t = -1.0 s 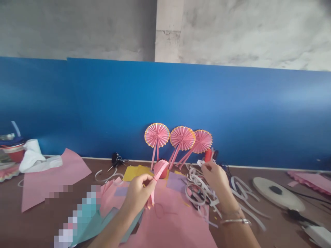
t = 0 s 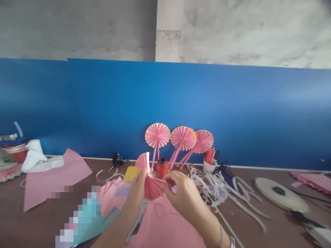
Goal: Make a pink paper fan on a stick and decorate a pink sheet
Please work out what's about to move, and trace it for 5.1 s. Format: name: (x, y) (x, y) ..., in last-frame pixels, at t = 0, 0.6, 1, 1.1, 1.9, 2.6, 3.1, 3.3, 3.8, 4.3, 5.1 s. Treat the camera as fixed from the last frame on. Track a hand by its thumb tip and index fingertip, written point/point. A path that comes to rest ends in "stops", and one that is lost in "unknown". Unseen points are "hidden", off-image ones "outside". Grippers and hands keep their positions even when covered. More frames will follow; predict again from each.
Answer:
pink pleated paper rosette: (149, 177) (159, 184) (159, 185) (159, 185) (159, 187) (158, 185) (155, 179) stops
left hand: (149, 167)/(153, 171) (161, 176)/(163, 185) (160, 180)/(158, 191) (160, 180)/(158, 191) (159, 182)/(150, 193) (157, 177)/(150, 189) (155, 172)/(156, 182) (156, 173)/(157, 183) (158, 175)/(157, 187) (159, 175)/(156, 189) (153, 171)/(148, 184)
right hand: (170, 185)/(165, 187) (179, 175)/(169, 167) (177, 177)/(167, 172) (177, 177)/(167, 173) (176, 178)/(168, 176) (176, 177)/(172, 182) (171, 179)/(170, 183) (168, 180)/(168, 186) (163, 182)/(162, 187) (163, 180)/(163, 188) (175, 176)/(172, 179)

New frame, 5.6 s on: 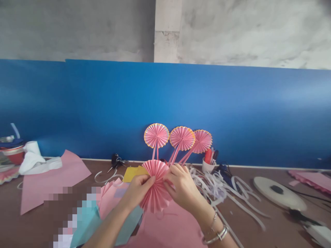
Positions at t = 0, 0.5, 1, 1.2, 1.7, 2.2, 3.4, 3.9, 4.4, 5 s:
pink pleated paper rosette: (156, 183) (157, 185) (152, 181) (153, 182) (155, 185) (164, 174) (166, 195) (165, 200) (161, 202) (162, 205)
left hand: (156, 175)/(149, 188) (156, 178)/(148, 190) (151, 173)/(151, 183) (153, 174)/(154, 184) (155, 176)/(157, 186) (151, 186)/(156, 171) (163, 197)/(164, 194) (154, 197)/(153, 193) (146, 189)/(149, 195) (149, 192)/(149, 197)
right hand: (167, 180)/(167, 185) (176, 173)/(170, 173) (178, 172)/(175, 174) (171, 182)/(167, 179) (172, 179)/(170, 185) (180, 180)/(181, 183) (169, 189)/(168, 185) (170, 198)/(170, 192) (173, 197)/(167, 196) (175, 192)/(176, 196)

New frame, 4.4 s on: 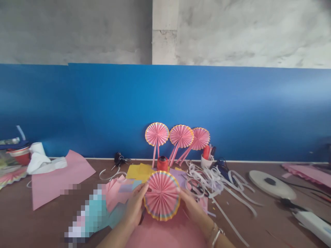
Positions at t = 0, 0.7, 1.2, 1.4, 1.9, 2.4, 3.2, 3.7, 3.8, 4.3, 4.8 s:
pink pleated paper rosette: (162, 195) (164, 197) (162, 187) (162, 186) (165, 186) (166, 187) (167, 190) (167, 188) (167, 186) (160, 184) (161, 185)
left hand: (149, 184)/(152, 189) (152, 187)/(152, 191) (151, 186)/(151, 187) (151, 187)/(151, 188) (155, 192)/(157, 193) (158, 194)/(158, 194) (159, 197)/(160, 195) (159, 198)/(161, 190) (159, 195)/(162, 186) (159, 196)/(159, 186) (156, 195)/(159, 185)
right hand: (174, 190)/(168, 190) (175, 185)/(176, 190) (177, 184)/(172, 181) (171, 191)/(168, 185) (177, 185)/(173, 182) (177, 185)/(173, 183) (181, 182)/(178, 184) (181, 181)/(180, 184) (180, 181)/(179, 183) (172, 189)/(171, 183) (174, 187)/(174, 184)

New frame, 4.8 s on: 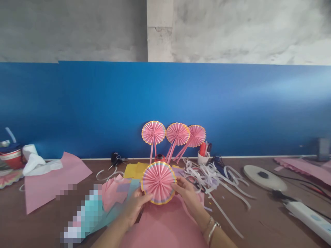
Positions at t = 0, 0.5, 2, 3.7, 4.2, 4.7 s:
pink pleated paper rosette: (159, 183) (158, 181) (157, 177) (145, 180) (144, 179) (143, 183)
pink paper sheet: (165, 218) (165, 218) (165, 218) (161, 215) (165, 209) (165, 219)
left hand: (154, 192)/(157, 183) (153, 190)/(154, 183) (155, 190)/(156, 189) (139, 185)/(136, 179) (140, 185)/(138, 180) (136, 183)/(129, 171)
right hand: (171, 184)/(171, 181) (170, 190)/(170, 179) (174, 182)/(169, 178) (166, 210)/(164, 200) outside/(161, 226) (184, 191)/(179, 194)

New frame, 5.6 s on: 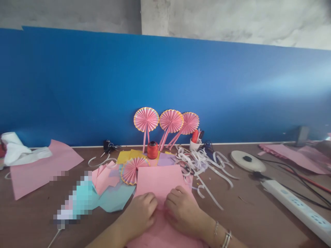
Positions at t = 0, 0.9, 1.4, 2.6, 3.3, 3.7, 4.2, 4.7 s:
pink paper sheet: (160, 189) (161, 185) (161, 184) (161, 183) (160, 183) (161, 185) (156, 183) (156, 184)
pink paper fan on a stick: (146, 121) (146, 121) (146, 121) (146, 121) (146, 121) (146, 121) (171, 163) hidden
left hand: (149, 213)/(155, 212) (149, 204)/(151, 208) (147, 198)/(148, 200) (142, 198)/(143, 200) (146, 207)/(150, 209) (148, 203)/(149, 208) (149, 206)/(151, 207) (149, 207)/(151, 205)
right hand: (168, 213)/(168, 211) (174, 200)/(173, 207) (175, 197)/(177, 203) (175, 197)/(180, 200) (179, 196)/(179, 194) (168, 206)/(168, 209) (163, 169)/(164, 174) unknown

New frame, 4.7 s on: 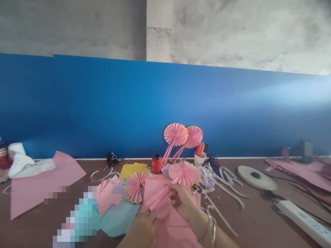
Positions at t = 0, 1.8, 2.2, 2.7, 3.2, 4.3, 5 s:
pink paper sheet: (161, 203) (159, 203) (164, 202) (167, 199) stops
left hand: (154, 231)/(156, 229) (155, 227)/(156, 228) (157, 231)/(156, 230) (155, 228)/(156, 231) (153, 226)/(156, 231) (150, 217)/(156, 220) (160, 224)/(171, 218)

